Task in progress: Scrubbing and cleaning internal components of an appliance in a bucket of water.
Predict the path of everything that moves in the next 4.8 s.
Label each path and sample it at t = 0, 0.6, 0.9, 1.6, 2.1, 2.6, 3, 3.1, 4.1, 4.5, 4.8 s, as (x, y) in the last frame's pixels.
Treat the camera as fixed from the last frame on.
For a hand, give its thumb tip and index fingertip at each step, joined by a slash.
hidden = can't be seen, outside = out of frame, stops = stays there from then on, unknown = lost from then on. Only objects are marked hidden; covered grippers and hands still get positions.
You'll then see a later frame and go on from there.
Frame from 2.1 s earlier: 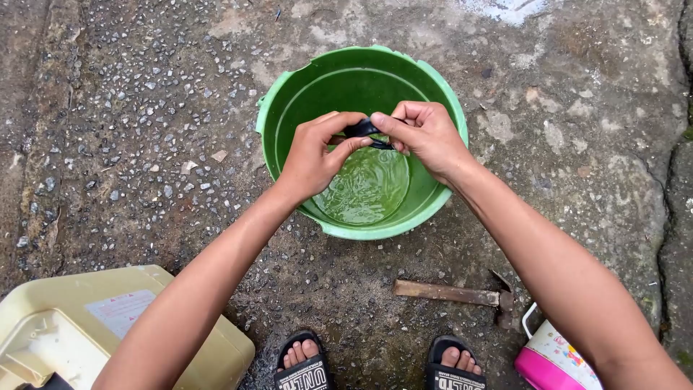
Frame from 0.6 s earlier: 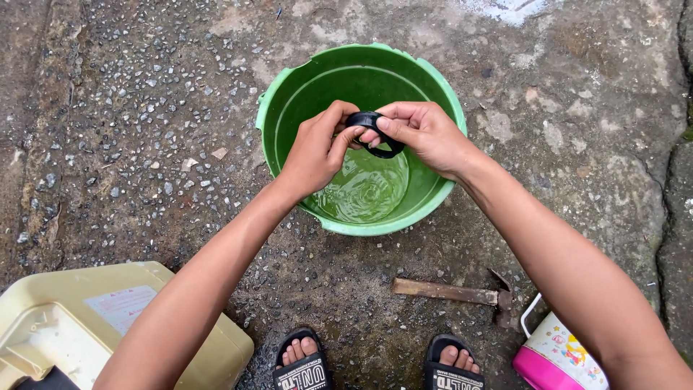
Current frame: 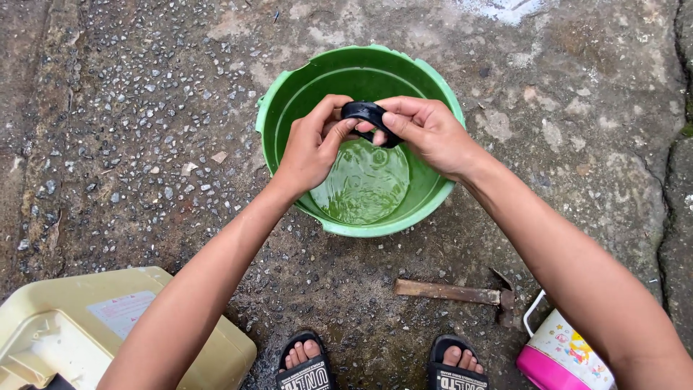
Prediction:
black rubber ring seal: (370, 121) (365, 127) (366, 126) (369, 141) (369, 137) (363, 136) (368, 134) (369, 138) (407, 176) (415, 185) (408, 185)
green plastic bucket: (362, 142) (362, 142) (362, 142) (362, 142) (362, 142) (362, 142) (362, 142) (362, 142) (429, 209) (424, 197) (420, 197)
left hand: (349, 121)/(357, 107) (349, 124)/(354, 113) (359, 130)/(364, 111) (365, 139)/(368, 120) (359, 132)/(367, 113) (360, 141)/(355, 120) (350, 130)/(353, 117) (356, 141)/(354, 128) (392, 301)/(391, 285) (387, 278)/(382, 287) (387, 280)/(383, 289)
right hand: (382, 116)/(367, 111) (378, 124)/(364, 111) (370, 118)/(371, 118) (360, 116)/(369, 131) (368, 114)/(380, 132) (365, 121)/(382, 138) (388, 137)/(368, 120) (379, 139)/(368, 132) (377, 226)/(389, 227) (401, 201)/(405, 203) (398, 212)/(402, 211)

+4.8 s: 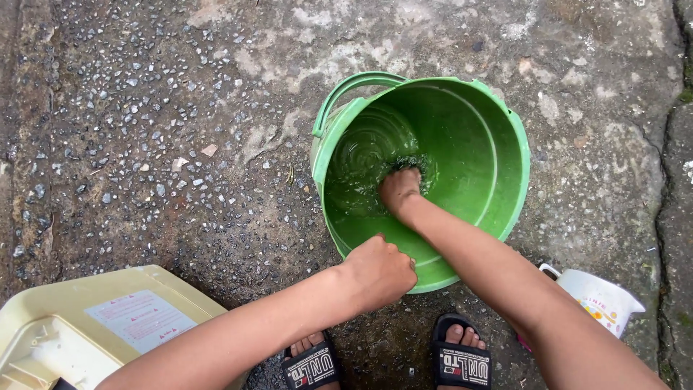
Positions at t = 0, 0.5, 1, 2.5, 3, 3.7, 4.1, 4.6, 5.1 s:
black rubber ring seal: (405, 166) (395, 165) (374, 189) (381, 129) (372, 118) (372, 125) (372, 120) (372, 135) (380, 148)
green plastic bucket: (421, 182) (411, 180) (415, 180) (375, 138) stops
left hand: (393, 271)/(389, 280) (394, 269)/(394, 272) (393, 272)/(391, 277) (364, 124)/(377, 99) (347, 112)/(350, 106) (345, 114)/(353, 121) (337, 100)/(349, 100) (356, 111)/(361, 128) (367, 125)/(371, 146)
right hand: (396, 194)/(400, 193) (395, 185)/(400, 186) (391, 186)/(394, 192) (411, 119)/(416, 94) (400, 106)/(392, 110) (405, 111)/(397, 118) (408, 103)/(402, 117) (398, 129)/(389, 121) (401, 118)/(401, 141)

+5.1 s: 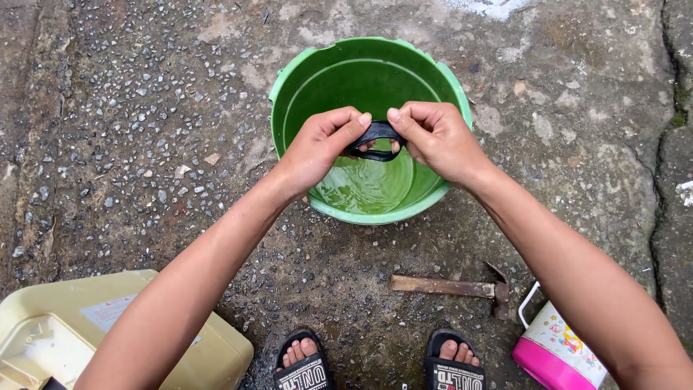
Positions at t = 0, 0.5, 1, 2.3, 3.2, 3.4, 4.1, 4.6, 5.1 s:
black rubber ring seal: (377, 141) (388, 136) (396, 141) (387, 134) (386, 147) (387, 144) (382, 137) (363, 114) (364, 118)
left hand: (366, 117)/(369, 137) (372, 126)/(379, 137) (369, 140)/(382, 134) (377, 146)/(379, 144) (373, 157)/(381, 152) (371, 154)/(382, 150) (365, 143)/(375, 142) (347, 120)/(362, 116) (356, 115)/(360, 120)
right hand: (397, 116)/(396, 138) (405, 126)/(393, 118) (416, 127)/(406, 119) (412, 134)/(400, 110) (402, 155)/(399, 138) (403, 152)/(398, 135) (394, 142)/(389, 124) (385, 129)/(384, 100) (381, 125)/(379, 98)

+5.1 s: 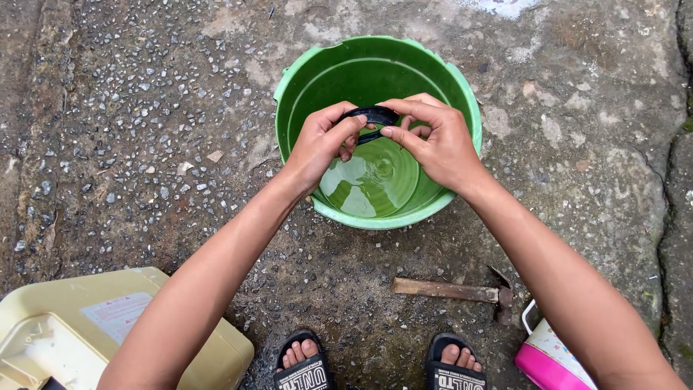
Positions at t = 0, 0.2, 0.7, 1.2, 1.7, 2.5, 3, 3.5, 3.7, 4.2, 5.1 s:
black rubber ring seal: (369, 122) (368, 123) (374, 126) (374, 125) (374, 127) (371, 128) (373, 138) stops
left hand: (361, 120)/(365, 125) (360, 126)/(366, 127) (368, 127)/(377, 126) (362, 124)/(370, 130) (358, 121)/(359, 135) (358, 115)/(372, 115) (363, 129)/(370, 129) (363, 128)/(372, 125) (364, 131)/(370, 129) (366, 131)/(370, 132) (375, 135)/(368, 140)
right hand: (386, 130)/(385, 102) (385, 130)/(383, 103) (384, 132)/(380, 105) (384, 133)/(382, 104) (383, 137)/(381, 108) (383, 136)/(381, 105) (380, 147)/(378, 115) (381, 146)/(380, 115) (380, 148)/(377, 118) stops

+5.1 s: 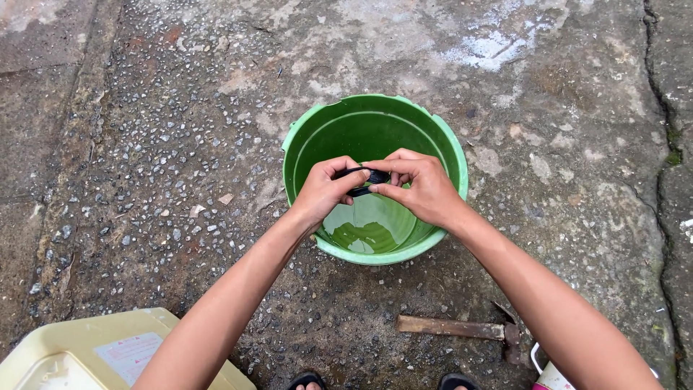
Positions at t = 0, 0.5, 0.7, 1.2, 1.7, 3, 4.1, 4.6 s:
right hand: (375, 190)/(369, 163) (377, 191)/(370, 164) (377, 190)/(371, 164) (380, 186)/(375, 159) (377, 185)/(373, 160) (394, 179)/(382, 177) (390, 182)/(386, 178) (387, 183)/(384, 181)

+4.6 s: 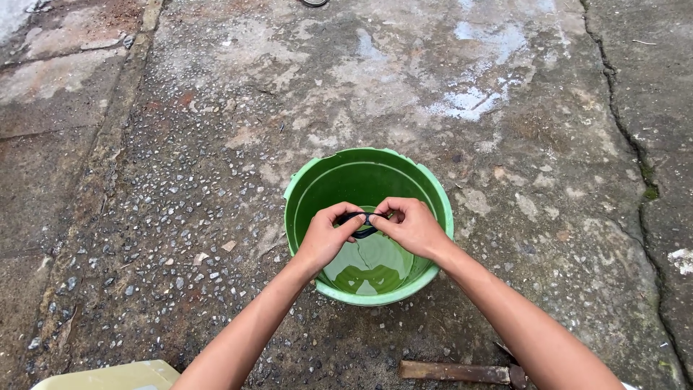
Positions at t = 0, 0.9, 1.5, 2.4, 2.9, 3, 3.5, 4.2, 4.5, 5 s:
black rubber ring seal: (360, 223) (360, 222) (356, 221) (387, 294) (400, 271) (403, 270) (417, 281) (396, 281) (392, 229) (392, 191)
green plastic bucket: (368, 226) (368, 226) (368, 226) (405, 235) (443, 278) (440, 283) (439, 279) (439, 275) (416, 249) (384, 231)
left hand: (364, 222)/(366, 216) (360, 220)/(363, 215) (357, 217)/(354, 208) (332, 221)/(312, 171) (357, 244)/(374, 210) (360, 246)/(378, 210) (360, 243)/(376, 210) (362, 238)/(375, 204) (345, 206)/(354, 185) (334, 179)/(336, 154)
right hand: (379, 224)/(376, 223) (382, 224)/(375, 221) (381, 220)/(371, 220) (398, 299)/(404, 296) (413, 285)/(416, 283) (414, 277)/(417, 277) (424, 273)/(429, 274) (409, 280)/(413, 277) (409, 238)/(401, 228) (413, 202)/(399, 179)

